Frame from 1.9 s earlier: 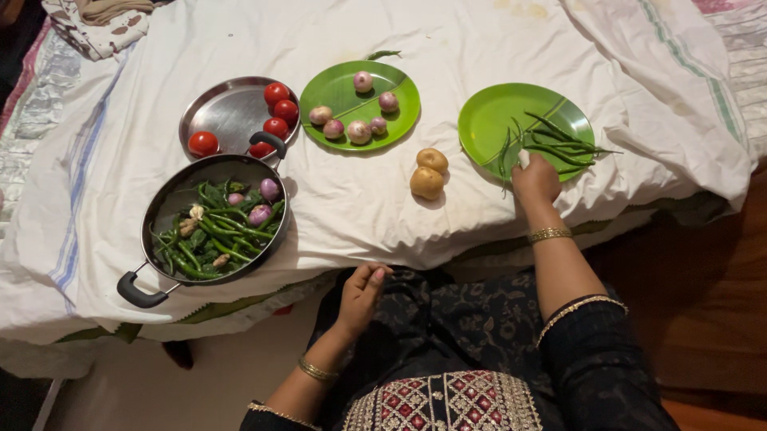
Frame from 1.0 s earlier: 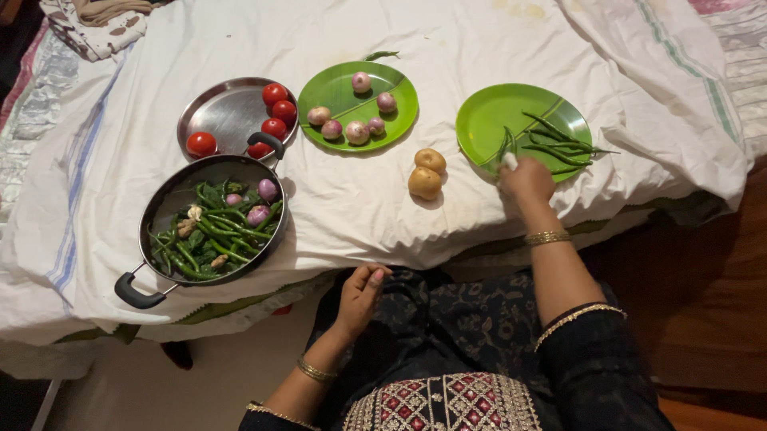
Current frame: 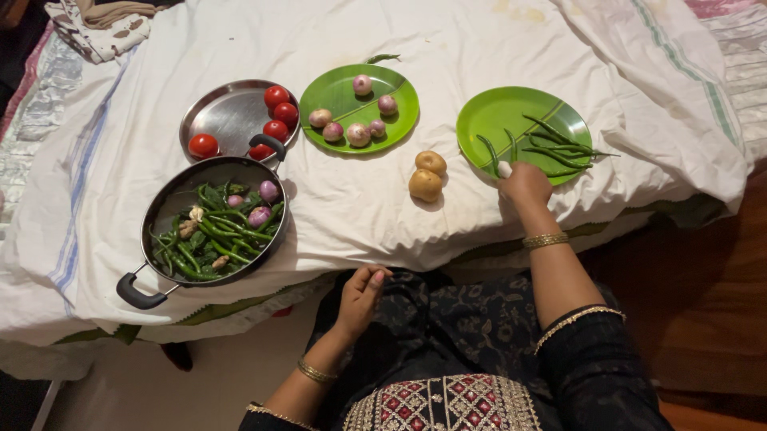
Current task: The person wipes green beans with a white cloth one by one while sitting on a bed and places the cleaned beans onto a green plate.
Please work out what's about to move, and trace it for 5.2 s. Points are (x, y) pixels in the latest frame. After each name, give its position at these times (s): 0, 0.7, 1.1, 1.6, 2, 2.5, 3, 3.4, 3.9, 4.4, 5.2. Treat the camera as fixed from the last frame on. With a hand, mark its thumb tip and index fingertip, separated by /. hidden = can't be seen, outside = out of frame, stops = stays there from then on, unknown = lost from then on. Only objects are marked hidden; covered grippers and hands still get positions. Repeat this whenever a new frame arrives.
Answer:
white cloth: (505, 170) (505, 181) (502, 183) (502, 181) (508, 165) (504, 163) (498, 161) (495, 161) (496, 161) (497, 162) (474, 176)
pale ginger piece: (197, 213) (197, 213) (197, 213) (197, 213) (197, 213) (197, 213) (197, 213) (197, 213) (205, 235) (213, 258) (217, 256)
left hand: (380, 274)/(389, 276) (379, 273)/(388, 277) (380, 274)/(389, 278) (381, 275)/(390, 277) (367, 264)/(372, 266) (237, 244)/(225, 233) (248, 236)/(205, 226) (240, 221)/(216, 235) (220, 228)/(213, 245) (201, 229)/(195, 238) (227, 237)/(236, 227)
right hand: (495, 181)/(510, 177) (503, 166)/(503, 173) (499, 164)/(497, 170) (499, 160)/(498, 166) (512, 137)/(517, 138) (504, 143)/(508, 135) (499, 146)/(498, 144) (497, 144)/(498, 143) (497, 142)/(498, 142) (498, 143)/(499, 142) (486, 146)/(477, 148)

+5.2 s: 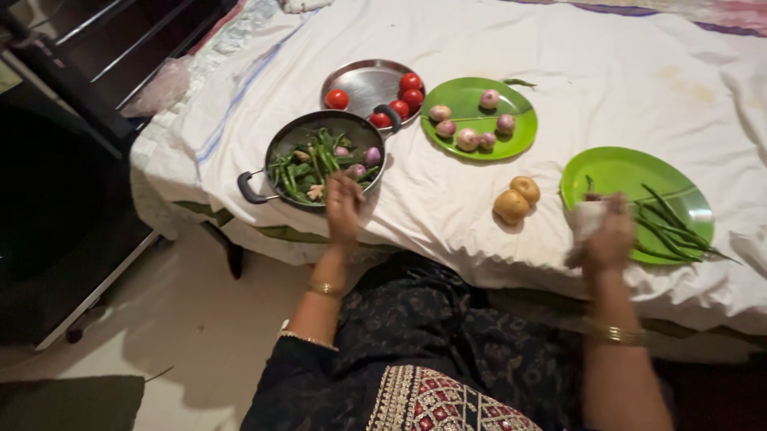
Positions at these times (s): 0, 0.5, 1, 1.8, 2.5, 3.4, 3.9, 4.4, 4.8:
white cloth: (590, 220) (503, 251) (515, 253) (481, 280) (545, 255) (543, 258) (540, 261) (601, 242) (608, 235)
long green bean: hidden hidden (510, 242) (504, 246) (498, 251) (488, 244) (495, 245) (568, 195) (561, 178)
left hand: (346, 181)/(354, 176) (480, 265)/(492, 262) (479, 268)/(490, 261) (474, 268)/(465, 268) (454, 253)/(449, 261) (453, 234)/(453, 228) (462, 249)/(455, 247) (468, 223)/(470, 217) outside
right hand: (618, 196)/(605, 195) (499, 256)/(488, 237) (504, 248)/(499, 240) (485, 275)/(479, 262) (535, 269)/(546, 241) (544, 261)/(542, 243) (538, 260)/(541, 248) (599, 229)/(604, 219) (596, 217)/(605, 220)

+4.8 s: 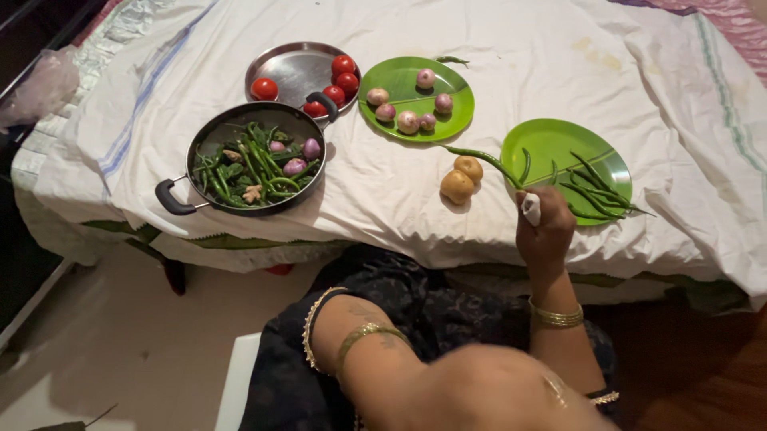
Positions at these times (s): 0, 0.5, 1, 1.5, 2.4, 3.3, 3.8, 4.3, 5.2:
white cloth: (531, 208) (530, 192) (508, 201) (456, 218) (528, 214) (498, 193) (513, 193) (453, 210) (412, 213)
long green bean: (485, 158) (470, 160) (463, 205) (453, 187) (488, 243) (464, 197) (454, 199) (428, 185) (353, 171)
left hand: (549, 423)/(563, 415) (517, 350)/(541, 335) (440, 234)/(452, 238) (441, 227)/(446, 231) (476, 257)/(473, 254) (436, 226)/(449, 237) (448, 239)/(454, 247) (434, 228)/(438, 225) (387, 206)/(397, 201)
right hand: (520, 193)/(527, 195) (514, 182)/(521, 182) (495, 201)/(498, 200) (438, 223)/(433, 214) (540, 185)/(523, 195) (489, 200)/(469, 189) (489, 194)/(469, 196) (437, 236)/(441, 232) (473, 202)/(468, 192)

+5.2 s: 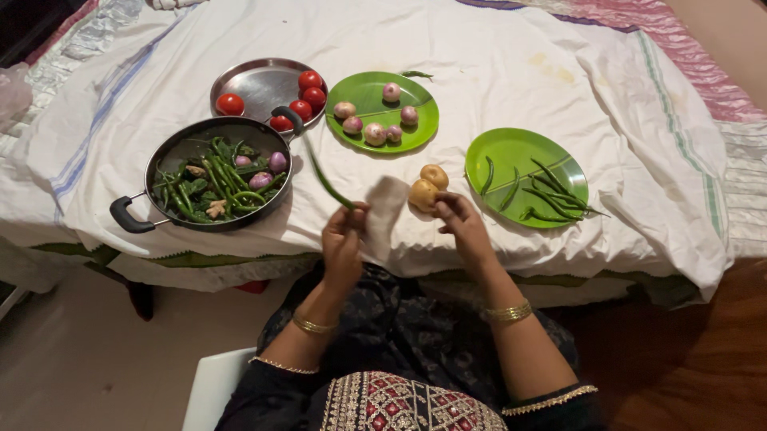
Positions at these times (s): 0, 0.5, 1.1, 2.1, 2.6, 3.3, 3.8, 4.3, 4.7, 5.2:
white cloth: (382, 218) (425, 216) (428, 229) (410, 235) (412, 240) (396, 233) (408, 211) (403, 218) (398, 219) (407, 238)
long green bean: (322, 178) (364, 178) (395, 197) (362, 183) (365, 185) (345, 182) (362, 199) (363, 196) (355, 198) (357, 201)
left hand: (358, 212)/(367, 207) (388, 221)/(394, 215) (404, 238)/(414, 238) (389, 224)/(397, 226) (388, 224)/(398, 226) (375, 218)/(381, 221) (381, 226)/(391, 227) (387, 232)/(398, 233) (382, 229)/(394, 231) (379, 228)/(395, 227)
right hand: (441, 205)/(436, 196) (447, 202)/(445, 208) (439, 207)/(446, 195) (429, 216)/(429, 194) (431, 215)/(427, 194) (416, 237)/(412, 223) (426, 215)/(421, 205) (410, 227)/(409, 229) (395, 255)/(390, 235) (414, 226)/(408, 219)

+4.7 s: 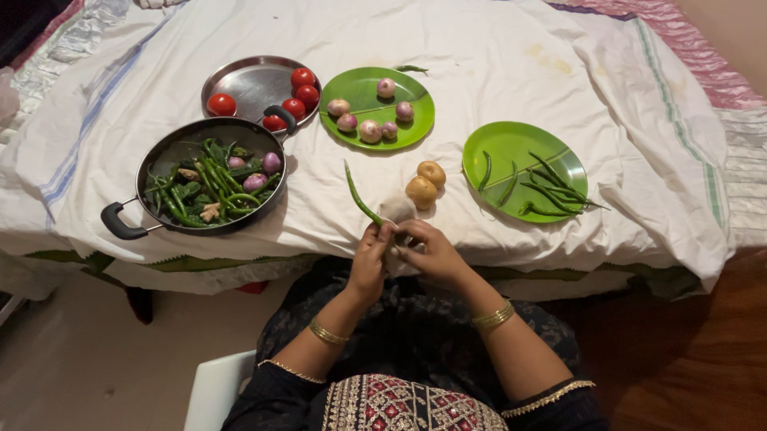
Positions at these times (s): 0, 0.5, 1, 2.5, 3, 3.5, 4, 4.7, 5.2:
white cloth: (399, 215) (408, 234) (420, 224) (433, 210) (501, 188) (417, 210) (425, 210) (515, 181) (423, 228)
long green bean: (356, 195) (358, 199) (366, 198) (421, 206) (468, 242) (422, 206) (448, 202) (422, 207) (413, 202)
left hand: (384, 227)/(396, 228) (381, 226)/(397, 224) (385, 227)/(398, 236) (425, 251)/(431, 259) (442, 260)/(442, 265) (403, 244)/(414, 249) (417, 248)/(422, 263) (404, 241)/(414, 254) (410, 252)/(417, 259)
right hand: (397, 252)/(391, 232) (416, 223)/(410, 216) (426, 214)/(422, 209) (426, 212)/(423, 206) (513, 175)/(504, 172) (407, 225)/(412, 222) (426, 208)/(421, 215) (533, 166)/(516, 170) (410, 230)/(407, 231)

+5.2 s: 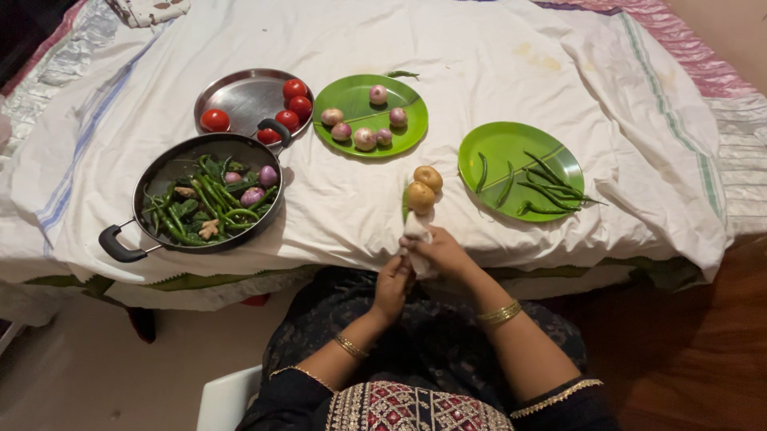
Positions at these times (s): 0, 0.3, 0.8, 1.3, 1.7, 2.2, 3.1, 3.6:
white cloth: (417, 239) (442, 230) (483, 185) (464, 218) (474, 216) (408, 244) (491, 189) (498, 185)
long green bean: (405, 213) (430, 224) (414, 224) (417, 223) (419, 224) (375, 231) (506, 176) hidden
left hand: (405, 263)/(413, 270) (411, 261)/(417, 274) (405, 259)/(414, 270) (402, 259)/(413, 268) (403, 259)/(414, 268) (400, 258)/(410, 270) (405, 257)/(410, 269) (328, 224)/(334, 232)
right hand: (404, 242)/(401, 243) (435, 208)/(430, 216) (477, 201)/(477, 193) (457, 210)/(476, 197) (468, 221)/(487, 214) (406, 255)/(400, 248) (480, 190)/(490, 192) (489, 184)/(504, 189)

